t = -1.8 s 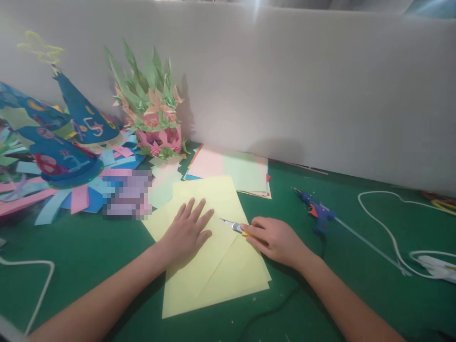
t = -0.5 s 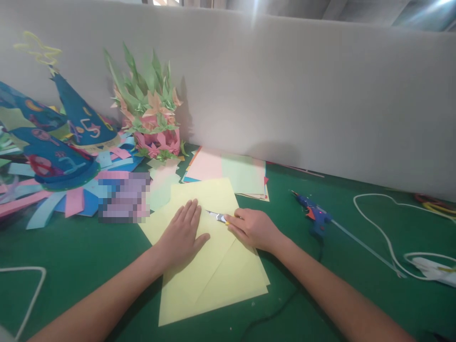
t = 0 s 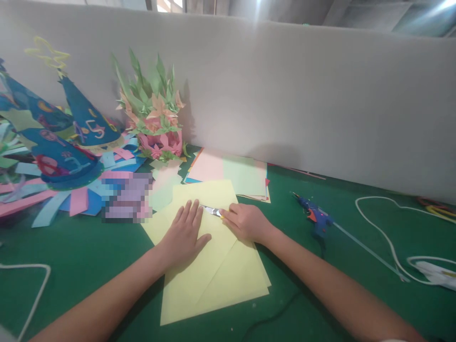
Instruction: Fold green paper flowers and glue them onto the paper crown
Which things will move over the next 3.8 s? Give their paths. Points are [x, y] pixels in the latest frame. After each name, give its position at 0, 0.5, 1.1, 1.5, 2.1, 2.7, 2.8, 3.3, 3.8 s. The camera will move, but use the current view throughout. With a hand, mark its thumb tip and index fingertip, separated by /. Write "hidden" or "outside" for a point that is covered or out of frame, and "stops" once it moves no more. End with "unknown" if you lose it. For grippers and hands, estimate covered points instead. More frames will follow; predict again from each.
yellow utility knife: [222, 216] [210, 205] [220, 196] [249, 201] [264, 217] stops
yellow paper half-sheets: [197, 252] [197, 252] [197, 252] [197, 252] [197, 252] [193, 248] [195, 243] [210, 265] [210, 265]
yellow paper sheet: [227, 269] [227, 269] [227, 269] [227, 269] [227, 254] [241, 206] [254, 199] [251, 188] [248, 175]
left hand: [210, 234]/[203, 208] [210, 234]/[205, 208] [205, 225]/[204, 205] [196, 216]/[187, 196] [196, 216]/[188, 193] [197, 215]/[190, 191] [196, 213]/[190, 191] [199, 217]/[203, 198] [206, 217]/[210, 207]
right hand: [224, 219]/[221, 212] [213, 208]/[210, 203] [224, 201]/[222, 195] [251, 206]/[248, 199] [236, 217]/[239, 195] [270, 190]/[278, 186] [283, 187]/[289, 184] unknown

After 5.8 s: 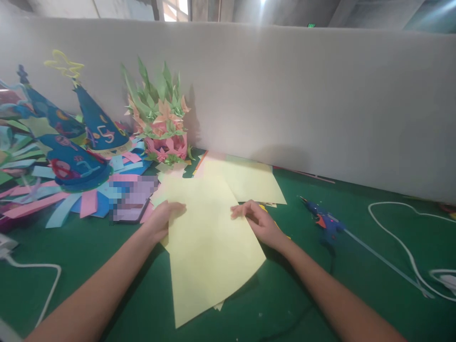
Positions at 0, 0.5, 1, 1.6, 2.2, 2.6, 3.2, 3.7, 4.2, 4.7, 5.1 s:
yellow paper sheet: [209, 244] [210, 215] [209, 219] [214, 212] [224, 226] stops
left hand: [187, 206]/[189, 204] [193, 215]/[195, 208] unknown
right hand: [243, 217]/[244, 219] [250, 203]/[251, 208] [247, 207]/[248, 206] [256, 197]/[256, 186] [234, 219]/[237, 201] [234, 219]/[237, 202] [233, 220]/[234, 203] [233, 219]/[236, 200] [233, 220]/[236, 203] [237, 213]/[244, 196] [236, 213]/[244, 197]

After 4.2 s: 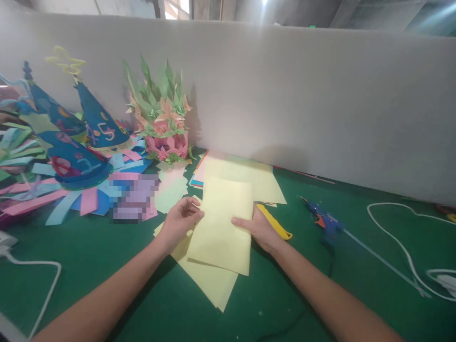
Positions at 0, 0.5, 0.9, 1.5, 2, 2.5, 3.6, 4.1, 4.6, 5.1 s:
yellow paper sheet: [224, 225] [226, 224] [225, 224] [214, 235] [215, 235] [215, 235] [215, 233] [209, 231] [208, 230] [211, 202]
left hand: [205, 211]/[200, 208] [204, 218]/[208, 209] [205, 214]/[206, 210] [198, 218]/[200, 217] [199, 217]/[201, 219] [198, 217]/[200, 219] [197, 218]/[200, 224] [190, 213]/[194, 220] [193, 213]/[194, 213] [190, 197]/[187, 196]
right hand: [233, 219]/[236, 202] [237, 212]/[244, 195] [236, 212]/[244, 196] [222, 242]/[211, 231] [222, 246]/[209, 233] [222, 246]/[208, 234] [233, 217]/[229, 205] [226, 247]/[232, 246] [226, 270]/[234, 268] [232, 219]/[233, 201]

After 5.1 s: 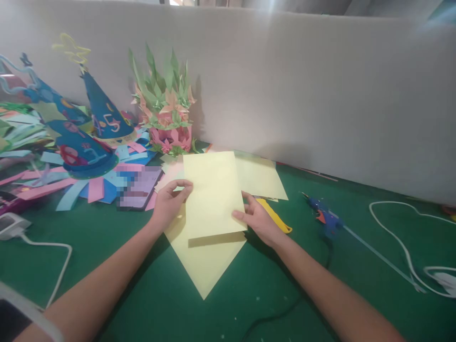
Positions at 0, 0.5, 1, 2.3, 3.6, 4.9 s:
yellow utility knife: [274, 215] [274, 215] [274, 215] [274, 215] [274, 215] [267, 206]
yellow paper sheet: [214, 194] [224, 187] [225, 185] [213, 188] [211, 198] [208, 186]
left hand: [193, 188]/[191, 188] [204, 200]/[202, 195] [204, 202]/[201, 199] [192, 208]/[193, 198] [186, 214]/[194, 210] [187, 206]/[191, 199]
right hand: [234, 210]/[236, 194] [236, 206]/[243, 194] [237, 205]/[245, 193] [231, 215]/[235, 207] [228, 174]/[233, 174] [260, 207]/[260, 198]

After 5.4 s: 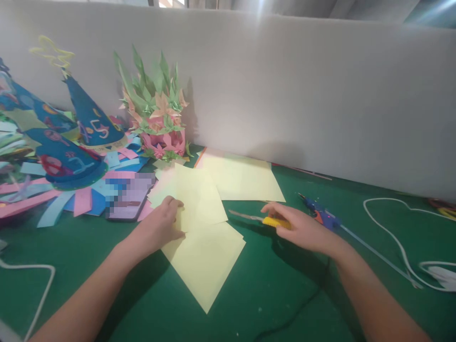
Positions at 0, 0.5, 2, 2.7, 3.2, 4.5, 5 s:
yellow utility knife: [268, 221] [253, 239] [257, 236] [253, 234] [256, 237] stops
yellow paper half-sheets: [204, 262] [204, 262] [204, 262] [204, 262] [204, 262] [204, 262] [220, 280]
yellow paper sheet: [198, 197] [201, 202] [201, 209] [196, 232] [193, 232] hidden [193, 238]
left hand: [183, 230]/[184, 210] [187, 226]/[184, 226] [194, 232]/[185, 230] [209, 237]/[213, 223] [222, 238]/[225, 215] unknown
right hand: [280, 226]/[263, 213] [270, 248]/[244, 236] [270, 240]/[246, 232] [265, 239]/[244, 228] [260, 242]/[243, 231] [256, 242]/[242, 233] [255, 244]/[241, 233]

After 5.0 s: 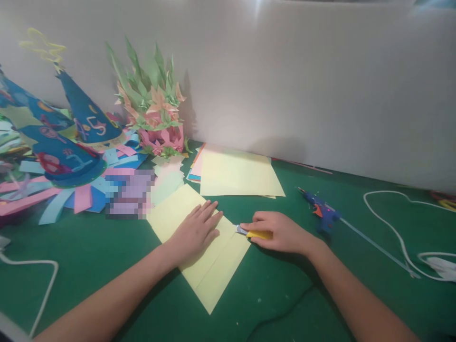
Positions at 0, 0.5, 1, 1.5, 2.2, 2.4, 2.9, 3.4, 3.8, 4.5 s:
yellow utility knife: [254, 234] [254, 232] [253, 234] [252, 233] [248, 230] [246, 229] [241, 225] [232, 216] [222, 206] [217, 196]
yellow paper half-sheets: [219, 273] [219, 272] [224, 282] stops
yellow paper sheet: [192, 233] [193, 233] [197, 239] stops
left hand: [219, 231]/[224, 213] [218, 231]/[223, 213] [220, 230]/[218, 210] [213, 223]/[212, 210] unknown
right hand: [254, 237]/[240, 227] [256, 234]/[242, 225] [254, 236]/[240, 227] [255, 234]/[242, 226] [247, 230]/[235, 222] [247, 229]/[235, 222] [242, 226]/[232, 218] [234, 218]/[225, 209] [221, 209]/[216, 202] [218, 200]/[214, 192]

